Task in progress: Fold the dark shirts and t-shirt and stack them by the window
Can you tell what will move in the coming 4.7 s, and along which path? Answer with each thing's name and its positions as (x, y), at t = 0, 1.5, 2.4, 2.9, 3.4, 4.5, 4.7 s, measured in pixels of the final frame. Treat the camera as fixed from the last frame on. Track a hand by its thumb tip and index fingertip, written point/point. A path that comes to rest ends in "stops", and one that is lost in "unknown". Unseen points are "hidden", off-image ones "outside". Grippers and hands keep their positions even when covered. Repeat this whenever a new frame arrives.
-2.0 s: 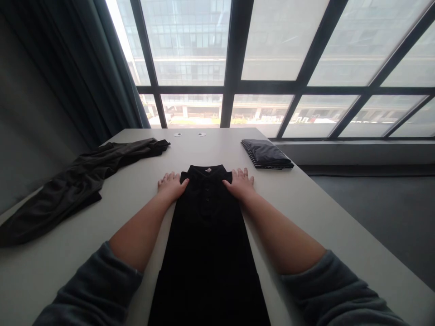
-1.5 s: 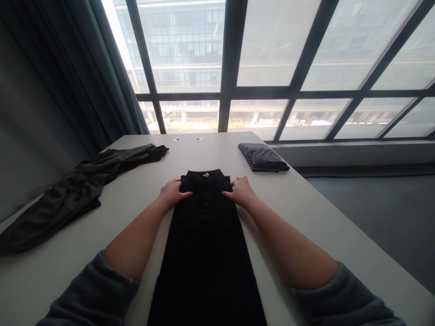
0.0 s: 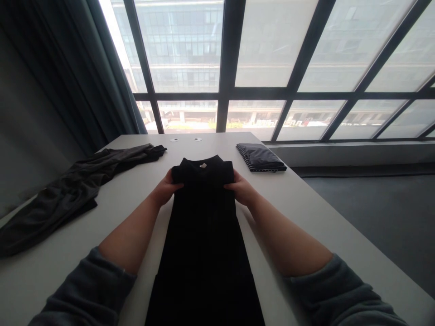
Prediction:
black polo shirt: (205, 240) (205, 259) (203, 257) (203, 256) (204, 258) stops
left hand: (185, 185)/(183, 171) (171, 219)/(185, 206) (177, 203)/(187, 197) (176, 196)/(178, 194) (174, 201)/(179, 195) (170, 200)/(176, 201) (171, 200)/(176, 203)
right hand: (225, 189)/(223, 170) (239, 219)/(221, 208) (209, 213)/(213, 196) (209, 213)/(212, 197) (210, 213)/(212, 196) (234, 203)/(227, 203) (235, 206)/(228, 209)

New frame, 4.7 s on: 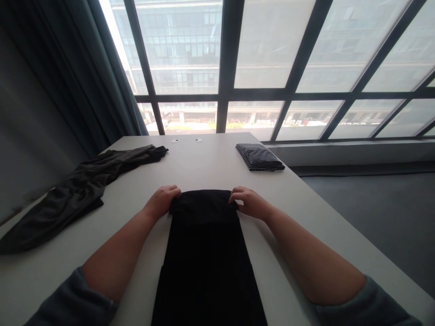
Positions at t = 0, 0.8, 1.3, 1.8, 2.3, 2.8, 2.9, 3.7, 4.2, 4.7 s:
left hand: (174, 198)/(179, 201) (189, 228)/(197, 208) (184, 213)/(193, 208) (187, 227)/(193, 217) (207, 212)/(207, 197) (178, 198)/(180, 192) (179, 197)/(180, 194) (186, 193)/(188, 192) (185, 194)/(183, 191) (171, 205)/(171, 203)
right hand: (235, 203)/(229, 206) (229, 225)/(216, 210) (231, 215)/(217, 207) (228, 227)/(221, 218) (214, 205)/(218, 191) (222, 201)/(224, 188) (227, 198)/(230, 188) (228, 191)/(226, 191) (224, 207)/(227, 188) (242, 208)/(233, 201)

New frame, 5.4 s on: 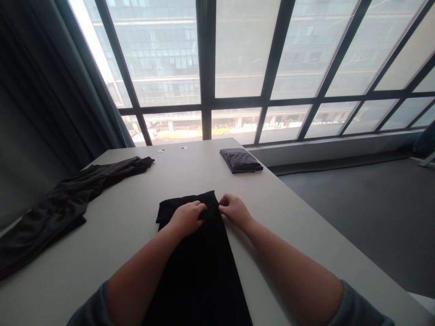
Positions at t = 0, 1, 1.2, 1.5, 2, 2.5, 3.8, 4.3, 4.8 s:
left hand: (203, 217)/(207, 211) (195, 197)/(192, 201) (194, 195)/(192, 195) (205, 212)/(200, 215) (206, 206)/(207, 211) (201, 210)/(204, 213) (207, 221)/(217, 219) (202, 215)/(208, 212) (197, 200)/(198, 205)
right hand: (220, 208)/(221, 207) (215, 207)/(205, 200) (210, 203)/(205, 201) (212, 193)/(200, 189) (210, 194)/(203, 193) (220, 205)/(213, 205) (220, 193)/(216, 194) (226, 210)/(218, 206) (219, 208)/(221, 200)

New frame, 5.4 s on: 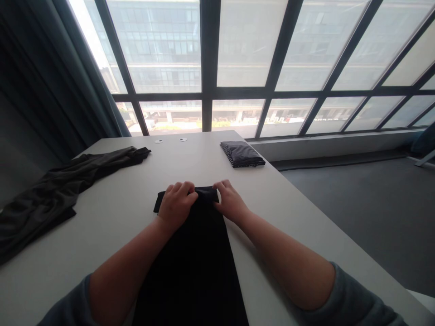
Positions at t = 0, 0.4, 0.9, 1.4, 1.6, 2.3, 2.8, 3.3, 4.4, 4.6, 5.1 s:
left hand: (191, 194)/(195, 199) (196, 208)/(198, 213) (205, 212)/(207, 202) (200, 221)/(201, 207) (199, 223)/(201, 208) (209, 220)/(214, 205) (210, 217)/(219, 210) (210, 217)/(219, 212) (217, 219)/(221, 206) (216, 217)/(218, 209) (213, 222)/(221, 213)
right hand: (215, 202)/(211, 191) (202, 188)/(202, 188) (202, 181)/(203, 181) (214, 194)/(207, 192) (218, 199)/(215, 201) (223, 191)/(213, 189) (220, 188)/(215, 189) (221, 197)/(213, 195) (227, 200)/(214, 195) (219, 197)/(211, 190) (217, 198)/(212, 190)

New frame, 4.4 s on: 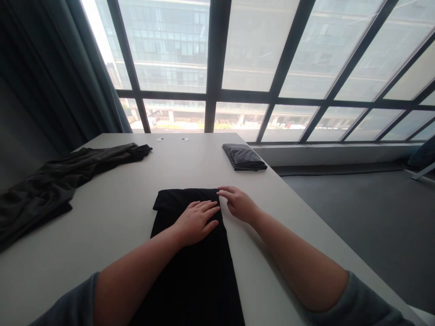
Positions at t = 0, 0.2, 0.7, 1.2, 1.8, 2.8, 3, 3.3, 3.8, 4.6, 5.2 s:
black polo shirt: (189, 257) (190, 257) (190, 257) (190, 256) (186, 253) (191, 252) (189, 252) (191, 255) (186, 269) (186, 275) (191, 291)
left hand: (218, 222)/(221, 208) (216, 220)/(219, 211) (213, 225)/(221, 216) (206, 230)/(214, 211) (155, 211)/(156, 209) (158, 211)/(165, 210) (165, 217)/(172, 203) (166, 225)/(173, 209) (148, 285)/(161, 245) outside/(154, 325) (134, 295)/(139, 287)
right hand: (228, 203)/(215, 197) (220, 199)/(212, 192) (218, 200)/(213, 191) (219, 200)/(214, 191) (181, 189)/(169, 191) (164, 188)/(166, 188) (182, 192)/(180, 187) (204, 211)/(201, 197) (218, 296)/(203, 261) outside (242, 268)/(237, 260)

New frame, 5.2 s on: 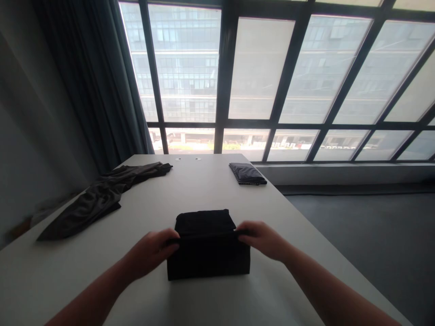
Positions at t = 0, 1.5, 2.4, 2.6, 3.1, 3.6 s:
black polo shirt: (207, 246) (206, 231) (205, 232) (205, 232) (207, 256) (205, 222)
left hand: (176, 244)/(177, 245) (187, 210)/(187, 210) (186, 217)/(183, 208) (187, 213)/(186, 210) (188, 232)/(185, 229) (186, 210)/(185, 210)
right hand: (239, 239)/(236, 237) (224, 208)/(221, 203) (218, 218)/(224, 208) (221, 215)/(221, 207) (222, 225)/(218, 217) (227, 206)/(223, 201)

